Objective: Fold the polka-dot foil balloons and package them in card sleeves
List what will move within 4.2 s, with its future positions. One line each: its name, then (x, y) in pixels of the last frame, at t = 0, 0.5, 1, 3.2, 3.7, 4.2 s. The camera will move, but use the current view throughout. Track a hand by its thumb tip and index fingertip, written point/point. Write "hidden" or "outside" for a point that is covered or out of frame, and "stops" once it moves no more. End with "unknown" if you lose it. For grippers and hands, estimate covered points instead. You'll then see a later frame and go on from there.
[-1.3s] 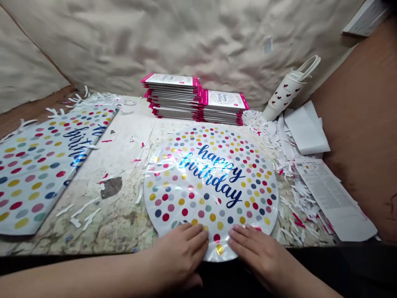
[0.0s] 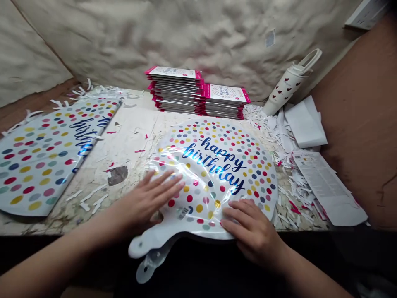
polka-dot foil birthday balloon: (211, 175) (211, 176) (209, 173) (205, 147) (201, 148) (184, 142)
left hand: (160, 206)/(178, 185) (157, 196)/(177, 183) (156, 192)/(175, 181) (224, 188)/(215, 162) (225, 190)/(214, 162) unknown
right hand: (244, 228)/(225, 218) (267, 205)/(251, 185) (275, 204)/(258, 189) (209, 155)/(215, 132) (246, 141)/(259, 134) (175, 171)/(167, 152)

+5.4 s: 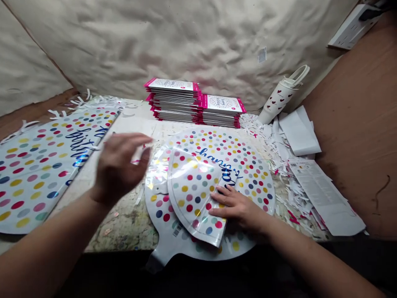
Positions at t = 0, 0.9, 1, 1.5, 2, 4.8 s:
polka-dot foil birthday balloon: (192, 192) (198, 178) (198, 178) (197, 177) (210, 209) (218, 198)
pink and white card sleeve: (326, 195) (326, 195) (326, 195) (326, 195) (326, 195) (243, 181)
left hand: (153, 155)/(157, 145) (169, 168)/(177, 159) (192, 197)/(199, 180) (205, 215)/(205, 189) (192, 216)/(215, 207) (204, 192)/(207, 180)
right hand: (223, 214)/(210, 211) (228, 178)/(229, 185) (229, 178)/(229, 185) (226, 198)/(218, 188) (230, 211)/(245, 180) (235, 210)/(227, 203)

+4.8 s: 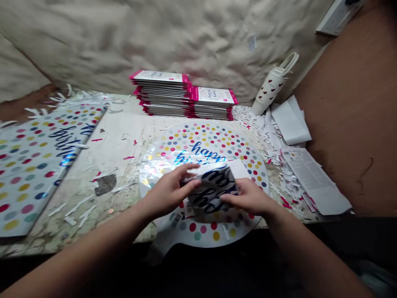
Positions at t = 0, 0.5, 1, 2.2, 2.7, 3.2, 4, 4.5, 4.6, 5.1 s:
polka-dot foil birthday balloon: (211, 189) (245, 170) (241, 178) hidden hidden hidden hidden hidden hidden hidden
pink and white card sleeve: (236, 171) (203, 202) (197, 216) (223, 178) (216, 188) (216, 214) (216, 200) (200, 179) (200, 180) (200, 173)
left hand: (197, 183)/(200, 172) (198, 199)/(192, 206) (216, 183)/(215, 183) (208, 165)/(211, 154) (203, 186)/(205, 173) (207, 200)/(201, 220) (203, 197)/(204, 214) (178, 198)/(191, 192) (183, 208)/(192, 202) (193, 195)/(184, 186)
right hand: (227, 198)/(221, 193) (249, 173)/(247, 170) (244, 186)/(241, 183) (235, 184)/(229, 171) (244, 164)/(237, 160) (210, 196)/(202, 196) (256, 170)/(254, 159) (221, 198)/(206, 190) (217, 209)/(206, 201) (211, 202)/(202, 189)

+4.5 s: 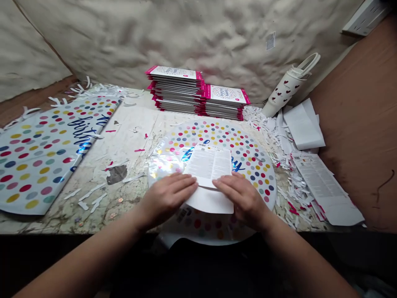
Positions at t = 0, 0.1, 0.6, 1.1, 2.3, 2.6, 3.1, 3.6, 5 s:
pink and white card sleeve: (210, 175) (208, 177) (209, 171) (202, 165) (214, 157) (248, 146) (176, 70) (172, 70) (172, 70)
polka-dot foil birthday balloon: (239, 170) (239, 170) (239, 170) (239, 170) (239, 170) (239, 170) (239, 170) (213, 166) (212, 173)
left hand: (186, 193)/(199, 188) (189, 203)/(199, 198) (200, 191)/(191, 182) (197, 187)/(198, 194) (195, 175)/(194, 165) (203, 172)/(202, 135) (173, 73)/(178, 68) unknown
right hand: (228, 197)/(214, 188) (224, 208)/(213, 199) (217, 200)/(209, 186) (212, 192)/(203, 183) (240, 193)/(246, 178) (270, 152)/(270, 143) (258, 170)/(258, 159) (240, 231)/(224, 223) (270, 201)/(259, 183)

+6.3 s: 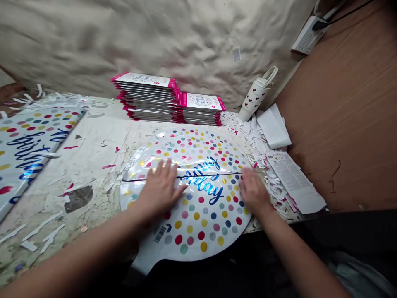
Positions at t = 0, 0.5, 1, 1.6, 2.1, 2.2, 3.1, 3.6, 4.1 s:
polka-dot foil birthday balloon: (189, 159) (176, 159) (153, 154) (158, 152) (172, 198) (174, 203) (180, 206) stops
left hand: (182, 188)/(175, 168) (208, 198)/(197, 172) (160, 210)/(164, 208) (150, 202)/(148, 182) (116, 168)/(114, 157) (147, 178)/(153, 170) (196, 199)/(193, 172) (198, 192)/(192, 169) (204, 185)/(207, 170)
right hand: (236, 180)/(238, 168) (223, 149)/(235, 137) (155, 189)/(139, 171) (175, 157)/(170, 156) (203, 215)/(194, 215) (204, 221)/(196, 220) (213, 177)/(204, 174) (231, 230)/(211, 230) (211, 218)/(199, 215)

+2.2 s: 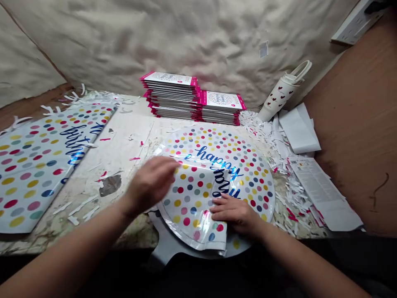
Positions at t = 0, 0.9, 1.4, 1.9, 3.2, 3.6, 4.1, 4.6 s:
polka-dot foil birthday balloon: (194, 199) (196, 203) (195, 202) (198, 201) (195, 178) (194, 187) (208, 211) (201, 179)
left hand: (170, 172)/(176, 165) (213, 198)/(210, 171) (214, 191)/(209, 168) (220, 185)/(224, 170) (204, 224)/(205, 193) (191, 207)/(196, 187) (189, 225)/(204, 210) (197, 186)/(187, 188)
right hand: (220, 220)/(212, 219) (231, 178)/(221, 173) (248, 234)/(227, 230) (228, 218)/(215, 214) (210, 191)/(223, 170) (218, 218)/(207, 212) (222, 223)/(209, 219) (212, 174)/(210, 168)

